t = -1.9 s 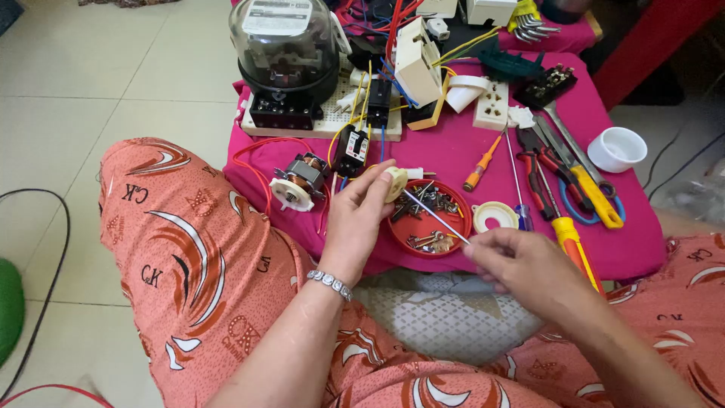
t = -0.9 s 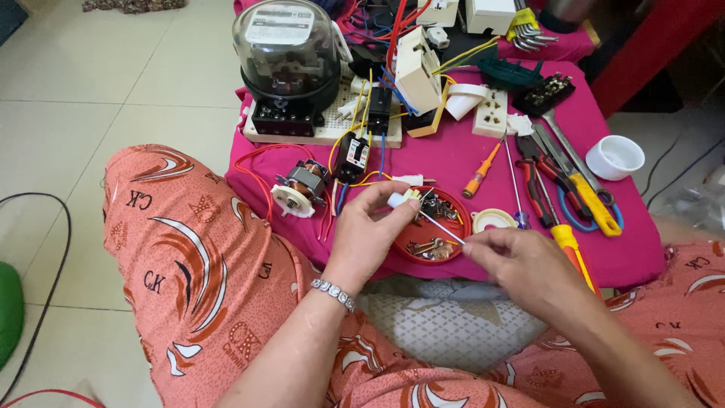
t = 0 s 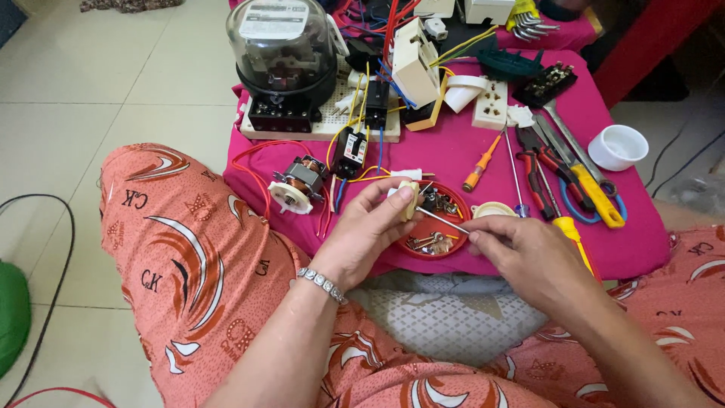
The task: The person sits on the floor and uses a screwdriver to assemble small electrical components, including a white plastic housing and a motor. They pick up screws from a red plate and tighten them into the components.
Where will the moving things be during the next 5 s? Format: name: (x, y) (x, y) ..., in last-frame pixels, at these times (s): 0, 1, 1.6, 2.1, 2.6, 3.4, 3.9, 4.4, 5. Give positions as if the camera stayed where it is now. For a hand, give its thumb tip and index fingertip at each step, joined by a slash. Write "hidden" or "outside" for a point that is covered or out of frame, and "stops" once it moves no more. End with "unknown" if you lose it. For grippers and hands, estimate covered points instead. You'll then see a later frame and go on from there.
long red-handled screwdriver: (455, 227) (454, 233) (486, 225) (450, 223) (448, 225) (464, 259) (441, 238) (444, 231) (443, 238)
cream plastic lamp socket body: (408, 198) (399, 193) (395, 187) (392, 189) (394, 193) (394, 199) (395, 207) (396, 217) (393, 219)
left hand: (404, 193)/(411, 182) (389, 183)/(408, 182) (389, 177)/(399, 172) (375, 179)/(395, 183) (380, 176)/(402, 183) (389, 178)/(411, 182) (402, 180)/(411, 183) (399, 188)/(412, 210) (395, 190)/(409, 215)
right hand: (477, 242)/(469, 235) (477, 250)/(471, 243) (495, 246)/(492, 237) (466, 243)/(450, 233) (468, 245)/(452, 239) (457, 242)/(427, 247) (458, 250)/(439, 243) (460, 248)/(456, 234) (450, 256)/(454, 257)

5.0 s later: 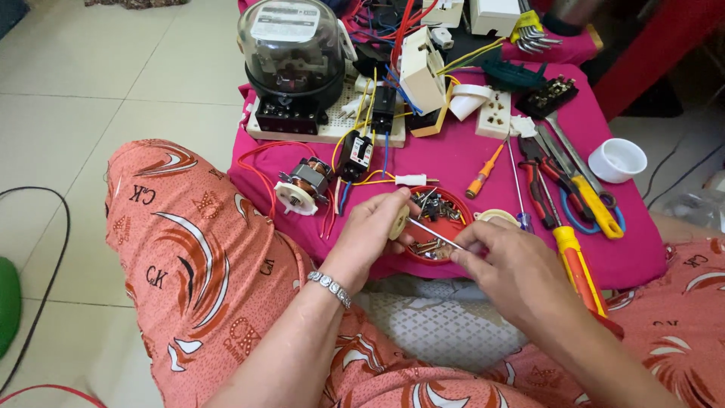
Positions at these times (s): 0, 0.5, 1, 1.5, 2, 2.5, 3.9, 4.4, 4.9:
long red-handled screwdriver: (449, 241) (441, 237) (446, 232) (432, 197) (442, 232) (435, 233) (454, 238) stops
cream plastic lamp socket body: (399, 221) (400, 222) (398, 219) (404, 215) (400, 210) (401, 217) (398, 212) (415, 231) (410, 228)
left hand: (402, 192)/(415, 217) (411, 192)/(420, 210) (403, 186)/(414, 206) (399, 186)/(413, 192) (405, 181)/(412, 183) (409, 191)/(415, 188) (425, 200)/(426, 200) (427, 238)/(435, 223) (424, 231)/(423, 228)
right hand: (456, 260)/(460, 260) (459, 250)/(452, 256) (457, 252)/(451, 248) (431, 214)/(431, 240) (463, 248)/(453, 257) (454, 249)/(445, 255) (466, 261)/(462, 252) (472, 262)/(468, 255) (476, 262)/(472, 256)

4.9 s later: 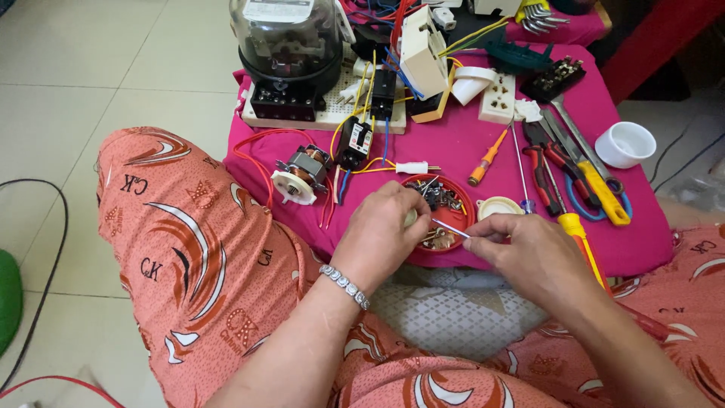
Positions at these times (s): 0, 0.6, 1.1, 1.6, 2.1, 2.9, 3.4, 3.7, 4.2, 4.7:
long red-handled screwdriver: (459, 232) (459, 225) (435, 209) (430, 216) (467, 263) (423, 219) (477, 293) (476, 297) (478, 296) (483, 298)
cream plastic lamp socket body: (410, 219) (382, 191) (396, 199) (398, 202) (398, 192) (402, 202) (398, 205) (397, 204) (397, 202) (400, 192)
left hand: (424, 221)/(423, 219) (357, 156)/(394, 162) (381, 158)/(408, 179) (397, 168)/(417, 179) (392, 167)/(412, 174) (395, 186)/(414, 194) (386, 180)/(414, 187) (385, 183)/(413, 184) (385, 178)/(414, 182) (398, 178)/(419, 182)
right hand: (477, 253)/(473, 246) (477, 246)/(464, 233) (456, 222)/(441, 218) (449, 224)/(435, 227) (447, 220)/(435, 227) (436, 231)/(412, 237) (432, 220)/(402, 222) (430, 218)/(400, 224) (434, 222)/(404, 224) (436, 220)/(421, 222)

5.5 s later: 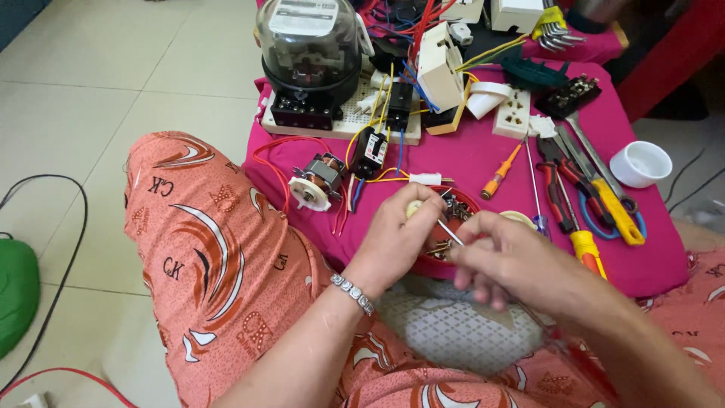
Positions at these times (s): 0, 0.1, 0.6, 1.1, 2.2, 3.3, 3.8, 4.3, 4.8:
long red-handled screwdriver: (458, 240) (468, 250) (494, 235) (489, 256) (489, 255) (501, 272) (500, 260) (502, 252) (504, 255)
cream plastic lamp socket body: (415, 210) (411, 207) (410, 205) (405, 204) (390, 193) (397, 190) (400, 192) (395, 196) (401, 199)
left hand: (436, 206)/(443, 212) (433, 200)/(441, 207) (441, 201)/(447, 205) (436, 197)/(445, 200) (377, 167)/(411, 173) (390, 170)/(415, 181) (391, 179)/(417, 187) (385, 176)/(418, 182) (393, 179)/(423, 187)
right hand: (457, 253)/(457, 246) (464, 267)/(459, 265) (501, 246)/(472, 238) (484, 269)/(456, 260) (511, 286)/(491, 255) (536, 279)/(511, 291) (515, 291)/(489, 254) (521, 290)/(510, 262) (521, 293)/(508, 261)

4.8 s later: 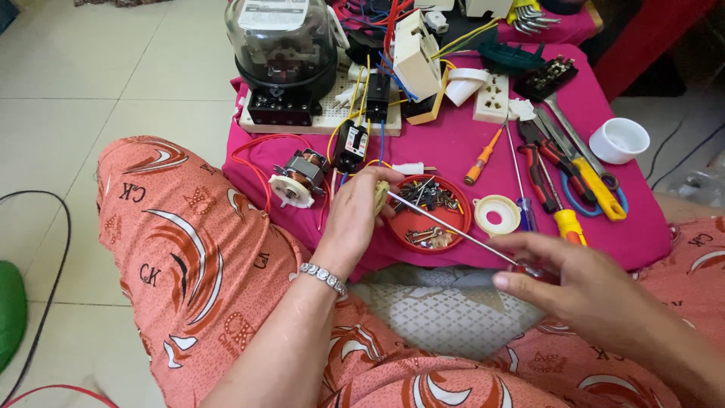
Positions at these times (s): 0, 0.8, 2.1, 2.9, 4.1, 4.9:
long red-handled screwdriver: (485, 246) (486, 250) (472, 244) (481, 239) (481, 249) (419, 184)
cream plastic lamp socket body: (381, 196) (386, 201) (402, 200) (386, 200) (362, 188) (405, 203)
left hand: (370, 177)/(402, 183) (379, 181)/(407, 185) (393, 189)/(417, 182) (411, 200)/(410, 197) (346, 170)/(370, 156) (400, 186)/(414, 165)
right hand: (502, 283)/(489, 252) (509, 284)/(497, 260) (495, 266)/(489, 270) (503, 260)/(497, 269) (501, 266)/(496, 263) (404, 222)/(411, 167)

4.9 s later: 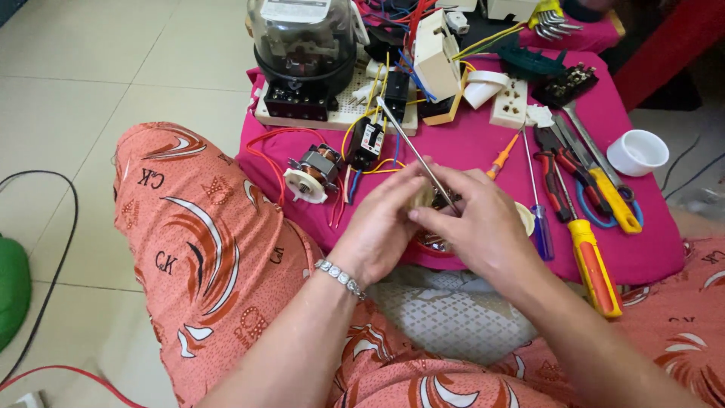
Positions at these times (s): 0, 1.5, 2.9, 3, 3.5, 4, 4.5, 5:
long red-handled screwdriver: (436, 181) (458, 181) (458, 182) (459, 183) (470, 188) (488, 188) (482, 186) (471, 187)
cream plastic lamp socket body: (420, 199) (443, 203) (444, 205) (444, 205) (439, 203) (454, 197) (448, 201) (442, 205)
small round white plastic cap: hidden (425, 182) (425, 181) (425, 180) (410, 180) (380, 196) stops
left hand: (418, 182)/(431, 161) (435, 191)/(429, 166) (433, 189)/(428, 164) (433, 190)/(430, 164) (412, 166)/(413, 148) (361, 196)/(370, 181) (390, 184)/(396, 163) (426, 190)/(432, 186)
right hand: (419, 219)/(428, 164) (425, 219)/(436, 182) (426, 219)/(433, 191) (430, 221)/(434, 192) (427, 213)/(435, 188) (448, 207)/(455, 183) (444, 213)/(450, 187) (432, 218)/(439, 191)

